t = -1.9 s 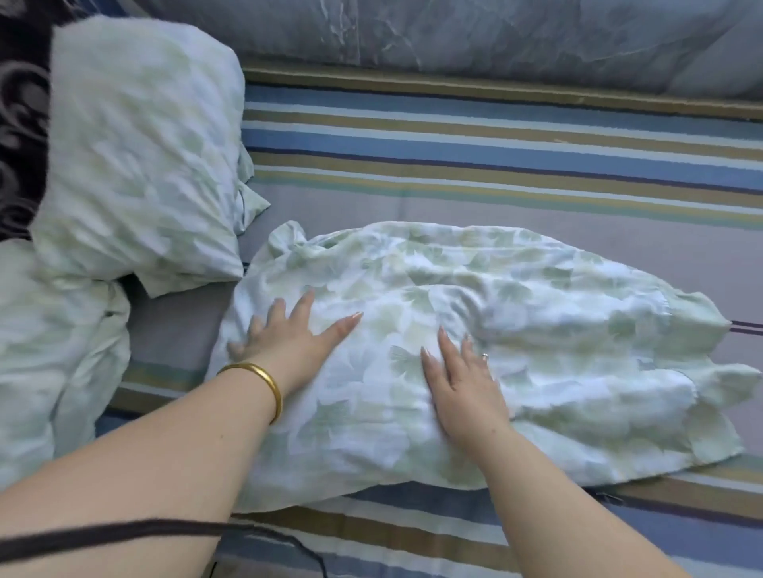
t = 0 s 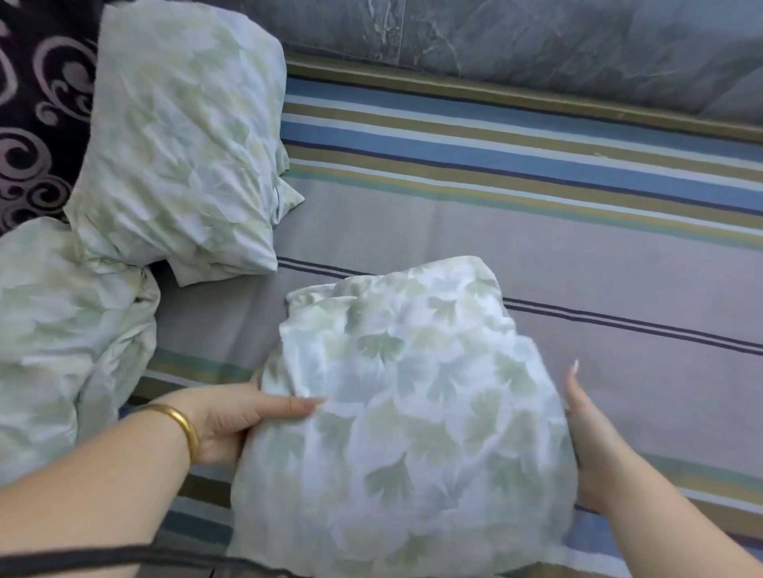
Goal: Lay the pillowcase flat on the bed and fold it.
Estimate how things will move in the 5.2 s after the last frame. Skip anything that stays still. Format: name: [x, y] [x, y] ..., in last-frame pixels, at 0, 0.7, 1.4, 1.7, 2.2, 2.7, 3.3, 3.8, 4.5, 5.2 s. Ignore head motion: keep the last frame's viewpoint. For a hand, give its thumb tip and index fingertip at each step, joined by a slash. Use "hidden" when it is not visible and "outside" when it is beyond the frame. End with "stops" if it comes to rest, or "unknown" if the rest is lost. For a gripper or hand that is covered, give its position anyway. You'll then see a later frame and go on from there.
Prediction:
green leaf-print pillowcase: [408, 423] [403, 408] [411, 481] [411, 478] [403, 373] [389, 373] [367, 369] [244, 406] [195, 412] [209, 403]
green leaf-print pillowcase: [66, 340] [66, 340] [66, 340] [66, 340] [66, 340] [66, 340] [66, 340] [66, 340] [66, 340] [123, 370]
left hand: [321, 419]/[326, 397] [280, 272]/[234, 246] [401, 351]/[393, 381] [296, 349]/[315, 413] [296, 306]/[289, 332] [275, 328]/[267, 352] [314, 297]/[299, 309] [125, 339]/[139, 344] [31, 346]/[32, 380] outside
right hand: [575, 360]/[496, 386] [537, 260]/[536, 258] [413, 339]/[415, 348] [507, 319]/[497, 392] [495, 265]/[486, 295] [539, 267]/[525, 301] [411, 305]/[418, 317] [229, 357]/[275, 356] [177, 322]/[230, 260] unknown

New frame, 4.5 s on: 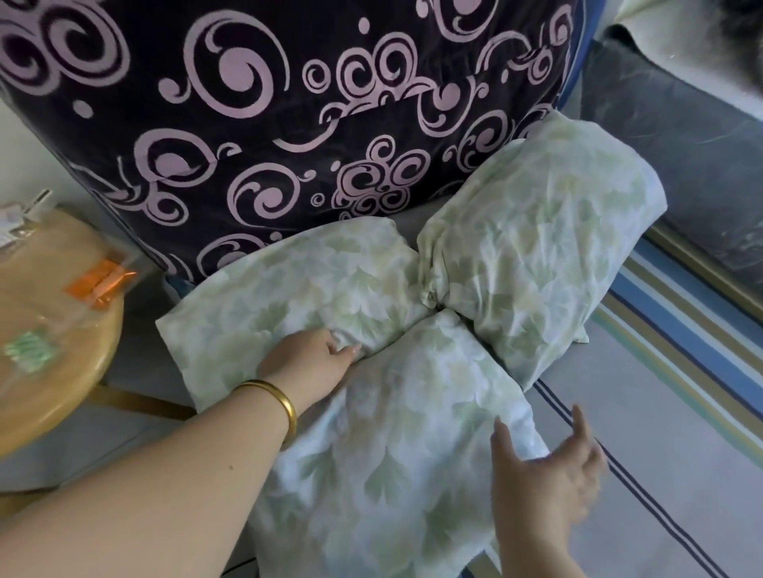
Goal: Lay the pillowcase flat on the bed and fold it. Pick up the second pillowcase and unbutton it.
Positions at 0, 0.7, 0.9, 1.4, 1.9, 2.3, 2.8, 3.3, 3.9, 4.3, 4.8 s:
green leaf-print pillowcase: [292, 304] [324, 349] [340, 327] [397, 246] [628, 360] hidden outside hidden hidden hidden hidden
left hand: [361, 337]/[336, 359] [346, 213]/[303, 232] unknown

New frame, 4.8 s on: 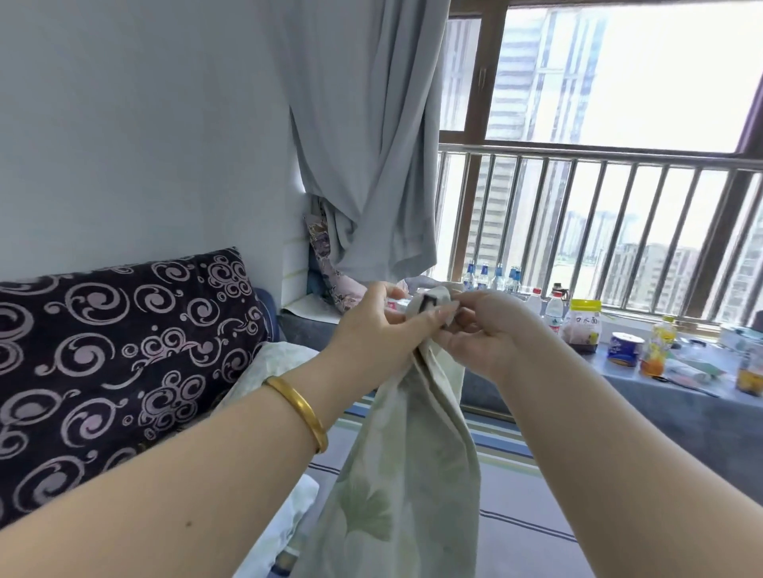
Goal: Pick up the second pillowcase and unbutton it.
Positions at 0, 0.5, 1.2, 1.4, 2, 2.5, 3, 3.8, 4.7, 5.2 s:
green leaf-print pillowcase: [399, 471] [373, 486] [377, 498] [375, 507] [374, 499] [372, 508] [373, 508] [377, 516] stops
left hand: [456, 304]/[418, 299] [380, 310]/[384, 333] [384, 339]/[370, 379] [370, 348]/[368, 375] [371, 341]/[376, 366] [374, 336]/[380, 368] [370, 323]/[389, 354] [404, 354]/[369, 397] [371, 356]/[350, 385] [378, 358]/[361, 386]
right hand: [436, 298]/[428, 300] [355, 392]/[384, 347] [366, 372]/[360, 379] [361, 404]/[339, 379] [371, 365]/[359, 377] [347, 363]/[345, 401] [373, 358]/[353, 382] [379, 377]/[368, 387] [393, 367]/[375, 368] [384, 375]/[374, 373]

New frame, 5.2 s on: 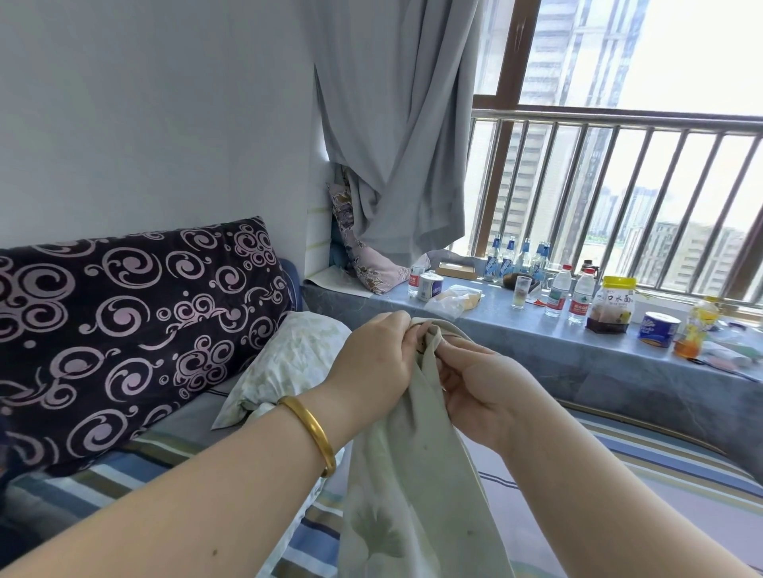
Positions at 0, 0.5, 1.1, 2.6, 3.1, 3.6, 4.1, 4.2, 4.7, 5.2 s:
green leaf-print pillowcase: [417, 477] [422, 481] [426, 486] [410, 484] [409, 508] [405, 517] [408, 510] [409, 510] [408, 511] [405, 517]
left hand: [418, 322]/[401, 349] [437, 314]/[415, 358] [414, 295]/[409, 339] [374, 304]/[386, 326] [444, 341]/[412, 383] [441, 358]/[427, 387] [372, 364]/[383, 370] [380, 362]/[395, 369] [387, 374]/[406, 377] [400, 368]/[383, 402]
right hand: [424, 339]/[414, 336] [427, 341]/[417, 345] [426, 312]/[418, 346] [402, 393]/[424, 393] [416, 364]/[423, 369] [416, 365]/[413, 353] [429, 348]/[442, 365] [425, 354]/[438, 369] [424, 337]/[436, 363] [421, 353]/[436, 372]

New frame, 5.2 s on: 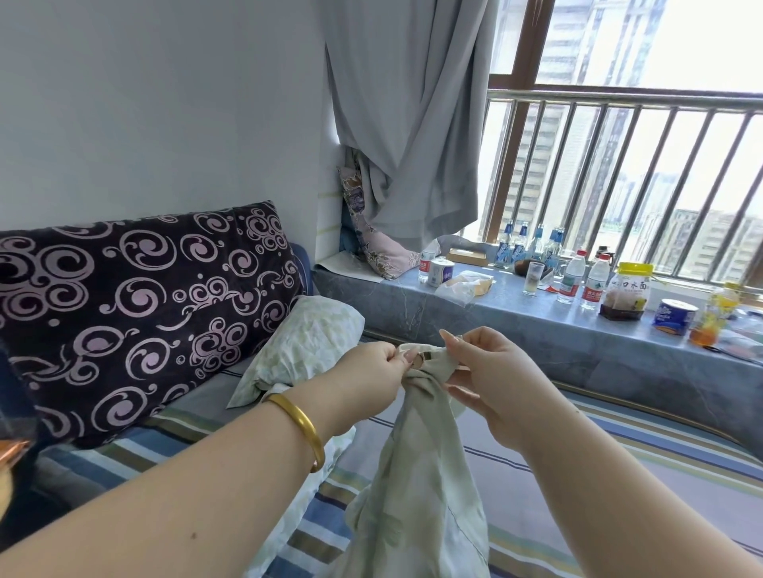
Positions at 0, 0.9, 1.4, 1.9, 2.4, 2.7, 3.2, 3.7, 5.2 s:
green leaf-print pillowcase: [420, 489] [419, 478] [418, 471] [422, 472] [427, 483] [435, 485] [428, 485] [417, 495] [412, 522]
left hand: [415, 346]/[398, 380] [424, 329]/[410, 354] [431, 321]/[410, 347] [439, 312]/[448, 343] [428, 317]/[423, 354] [432, 310]/[434, 335] [422, 332]/[404, 357] [443, 351]/[416, 375] [429, 407]/[428, 408]
right hand: [437, 332]/[452, 351] [440, 320]/[461, 338] [440, 328]/[430, 327] [429, 332]/[427, 352] [425, 331]/[429, 337] [437, 316]/[425, 342] [433, 348]/[429, 376] [435, 360]/[433, 372] [433, 381]/[447, 389]

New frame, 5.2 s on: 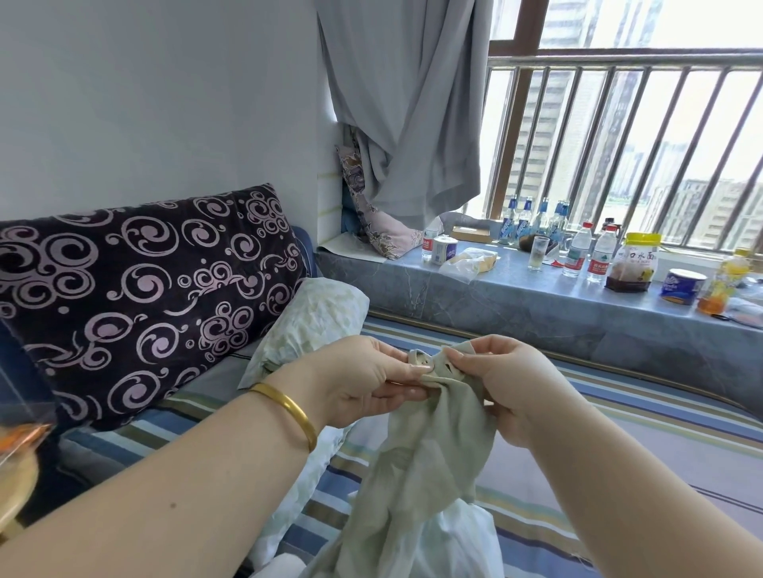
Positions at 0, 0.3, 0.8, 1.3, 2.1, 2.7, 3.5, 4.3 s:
left hand: [433, 374]/[433, 375] [427, 351]/[430, 370] [436, 358]/[423, 382] [444, 344]/[415, 373] [439, 331]/[426, 367] [454, 324]/[430, 365] [443, 329]/[421, 339] [461, 319]/[442, 336]
right hand: [437, 350]/[451, 357] [435, 336]/[449, 346] [443, 348]/[456, 350] [471, 342]/[444, 350] [440, 357]/[419, 345] [450, 354]/[433, 355] [445, 363]/[440, 356] [474, 352]/[473, 357]

